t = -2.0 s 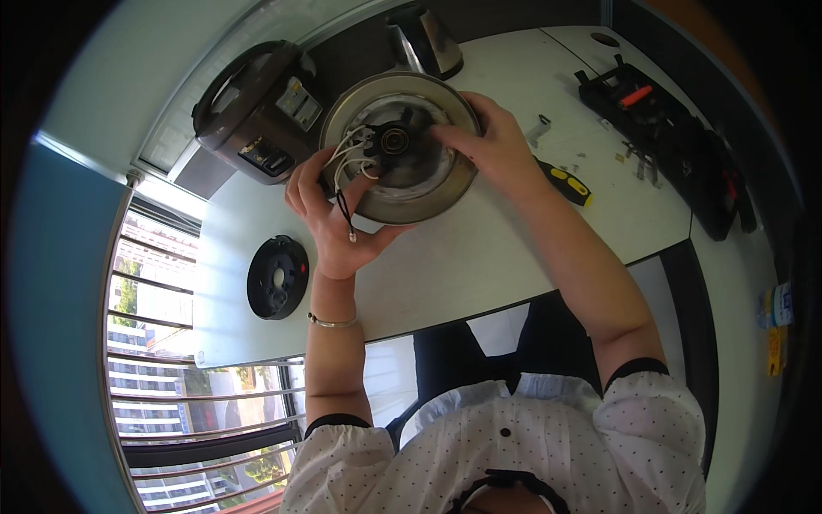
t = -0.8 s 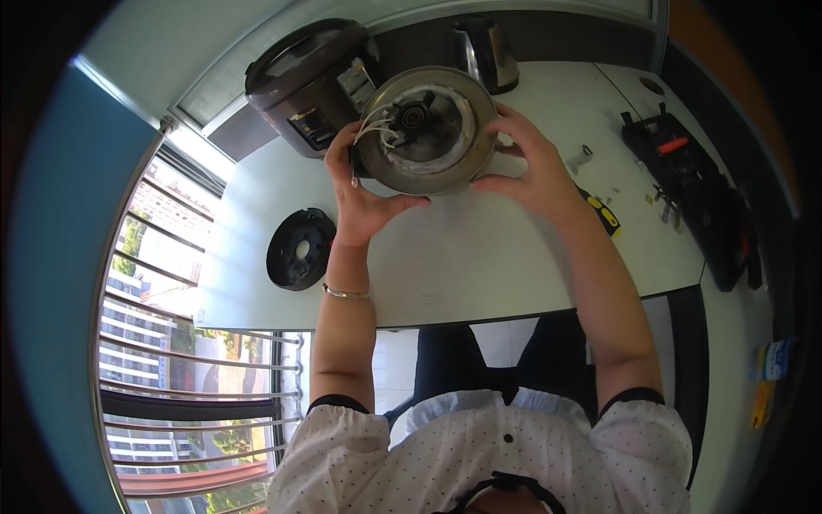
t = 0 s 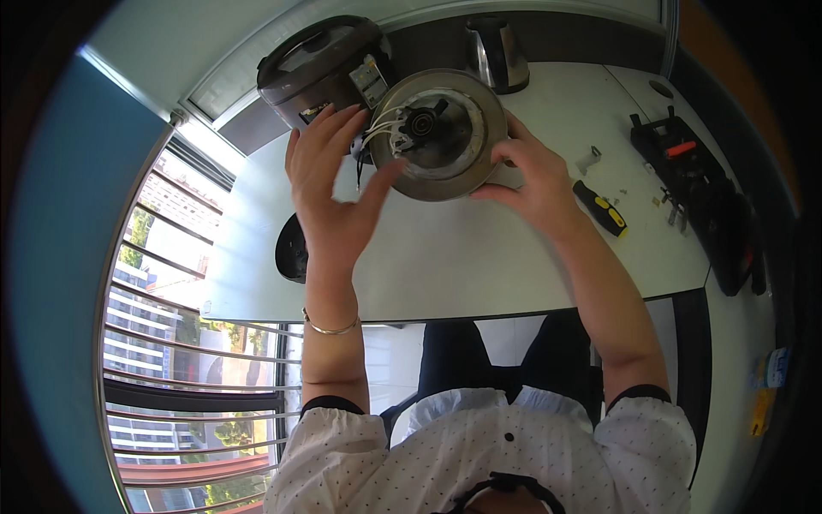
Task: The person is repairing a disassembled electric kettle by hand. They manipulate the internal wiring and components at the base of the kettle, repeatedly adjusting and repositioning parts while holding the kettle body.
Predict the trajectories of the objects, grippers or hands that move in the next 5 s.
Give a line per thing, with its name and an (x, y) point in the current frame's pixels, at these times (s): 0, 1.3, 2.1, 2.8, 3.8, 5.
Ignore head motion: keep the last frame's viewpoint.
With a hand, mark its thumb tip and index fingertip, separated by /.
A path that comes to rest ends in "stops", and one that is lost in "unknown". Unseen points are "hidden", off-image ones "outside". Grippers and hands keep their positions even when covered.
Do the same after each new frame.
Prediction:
disassembled steel electric kettle body: (434, 135) (425, 156) (425, 158) (437, 157) (440, 157) (427, 170)
left hand: (388, 164)/(360, 115) (403, 175)/(406, 131) (405, 180)/(407, 136) (423, 180)/(424, 136) (430, 185)/(434, 133) (409, 154)/(363, 97)
right hand: (476, 195)/(497, 160) (460, 214)/(480, 178) (457, 219)/(459, 155) (469, 223)/(464, 160) (481, 225)/(474, 161) (468, 229)/(461, 174)

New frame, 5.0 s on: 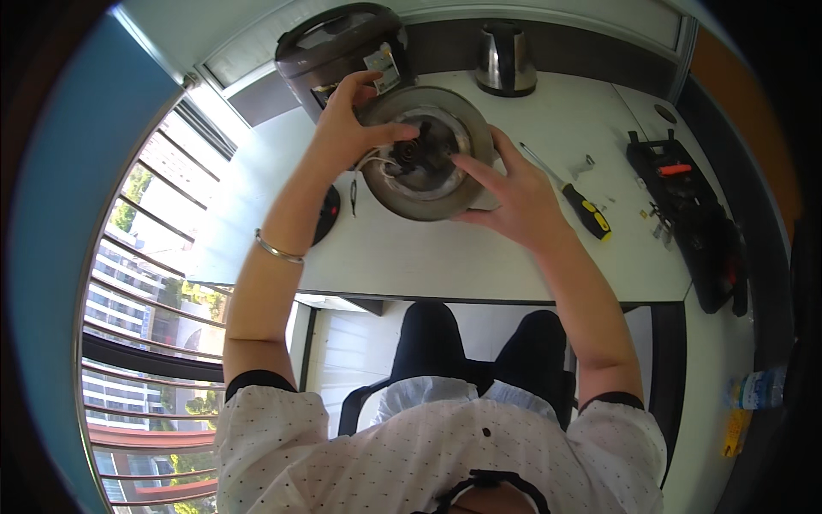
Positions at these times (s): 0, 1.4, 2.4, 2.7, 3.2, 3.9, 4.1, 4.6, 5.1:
disassembled steel electric kettle body: (425, 153) (420, 156) (426, 149) (430, 147) (439, 137) (450, 142) stops
left hand: (410, 136)/(374, 79) (400, 154)/(402, 133) (421, 169)/(419, 121) (417, 166)/(420, 119) (434, 155)/(436, 110) (449, 154)/(451, 112) (449, 158)/(459, 117) stops
right hand: (456, 213)/(456, 159) (458, 218)/(450, 163) (459, 217)/(460, 150) (461, 214)/(462, 149) (471, 204)/(475, 137) (511, 136)/(507, 111) (512, 134)/(509, 114) (513, 130)/(510, 122) (510, 130)/(510, 123)

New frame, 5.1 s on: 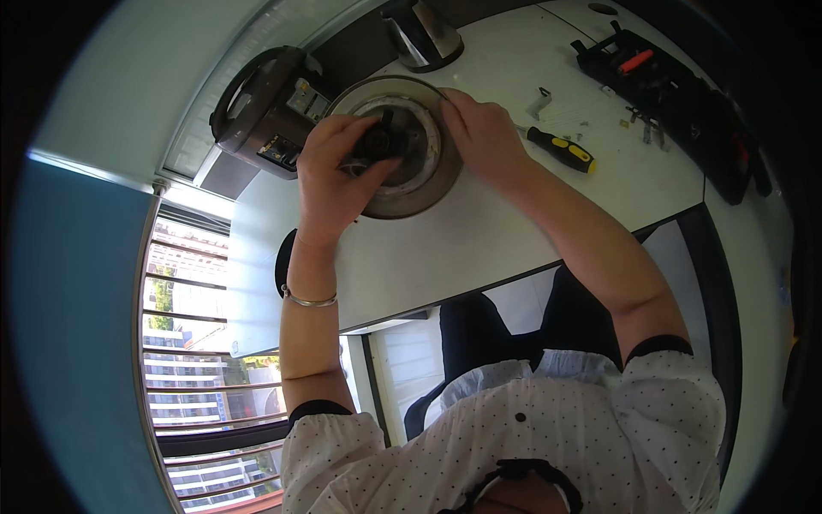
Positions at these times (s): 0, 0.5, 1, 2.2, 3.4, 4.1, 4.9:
disassembled steel electric kettle body: (392, 146) (394, 146) (395, 147) (397, 155) (391, 179) (390, 182) (377, 206)
left hand: (389, 163)/(379, 123) (390, 161)/(384, 120) (395, 164)/(391, 121) (402, 180)/(397, 138) (393, 260)/(318, 151) (308, 193)/(313, 173) (319, 198)/(323, 180)
right hand: (440, 106)/(440, 97) (443, 104)/(441, 97) (445, 104)/(443, 101) (435, 145)/(442, 118) (437, 142)/(447, 132) (433, 156)/(437, 97) (395, 203)/(358, 179)

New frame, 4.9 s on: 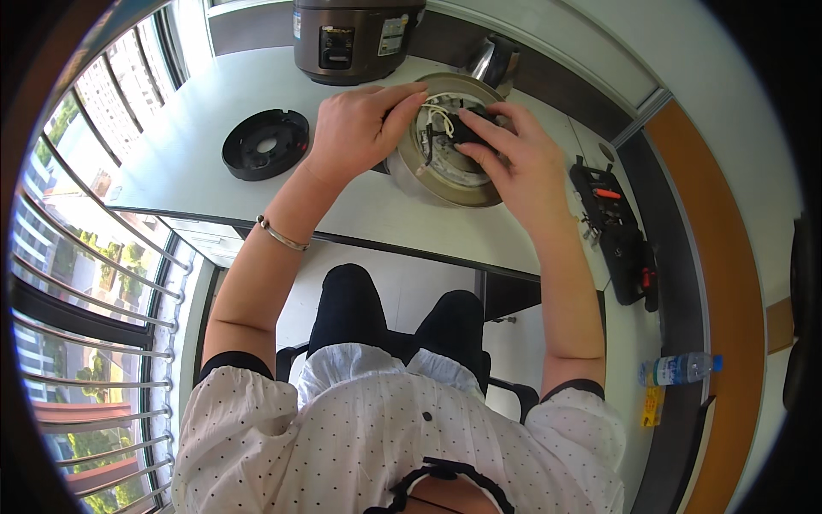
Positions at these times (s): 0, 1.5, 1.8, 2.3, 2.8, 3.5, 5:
disassembled steel electric kettle body: (450, 140) (451, 153) (449, 156) (444, 175) (455, 200) (449, 198) (440, 135)
left hand: (416, 98)/(419, 91) (390, 119)/(403, 87) (384, 123)/(397, 90) (381, 160)/(387, 110) (417, 211)/(411, 151) (402, 210)/(388, 152) (386, 126)/(390, 93)
right hand: (465, 149)/(462, 115) (483, 199)/(502, 166) (496, 193)/(527, 159) (487, 189)/(504, 161) (502, 204)/(511, 178) (494, 218)/(509, 171) (467, 144)/(491, 119)

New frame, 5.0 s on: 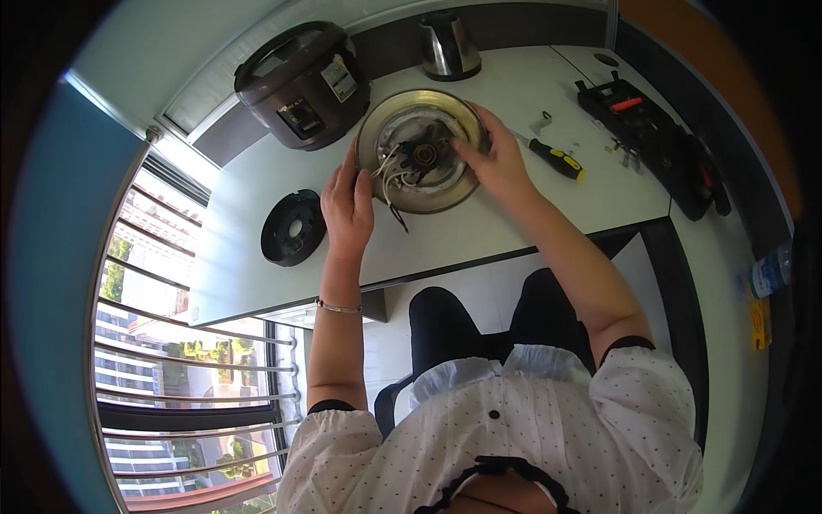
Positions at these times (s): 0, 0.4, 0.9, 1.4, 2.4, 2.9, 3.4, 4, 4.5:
disassembled steel electric kettle body: (420, 150) (424, 141) (416, 144) (411, 145) (417, 148) (420, 147) (424, 145) (429, 124) (425, 113)
left hand: (367, 172)/(354, 141) (399, 171)/(366, 133) (416, 179)/(362, 141) (403, 174)/(367, 151) (415, 179)/(365, 148) (400, 196)/(364, 144) (385, 190)/(372, 166) (371, 160)/(358, 135) (363, 129)/(343, 109)
right hand: (451, 143)/(459, 104) (452, 140)/(462, 99) (446, 147)/(457, 105) (440, 149)/(452, 107) (447, 152)/(455, 109) (452, 150)/(460, 111) (457, 144)/(466, 107) (472, 119)/(480, 95) (469, 107)/(475, 93)

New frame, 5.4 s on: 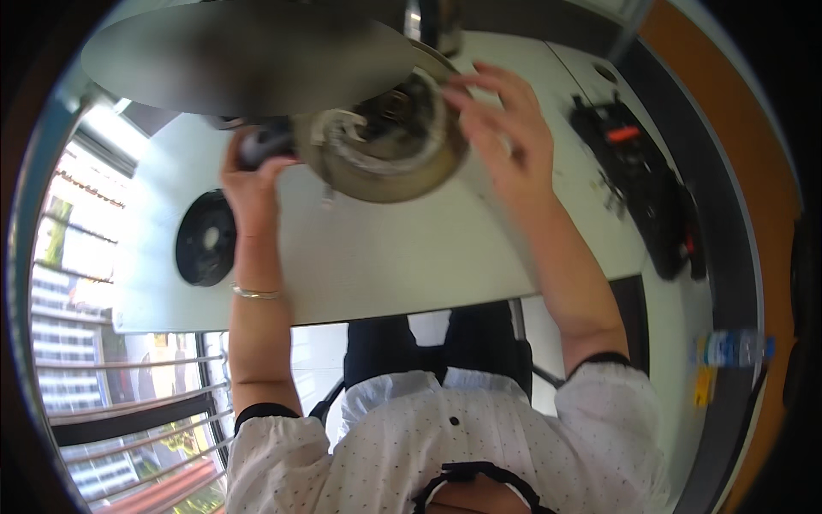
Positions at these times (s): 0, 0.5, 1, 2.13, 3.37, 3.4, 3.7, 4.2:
disassembled steel electric kettle body: (379, 122) (350, 112) (336, 110) (392, 120) (378, 143) (379, 144) (383, 145) (390, 150)
left hand: (287, 153)/(254, 128) (249, 124)/(240, 114) (250, 113)/(251, 102) (302, 155)/(277, 149) (282, 177)/(263, 157) (282, 177)/(264, 157) (288, 182)/(266, 160) (299, 185)/(271, 162)

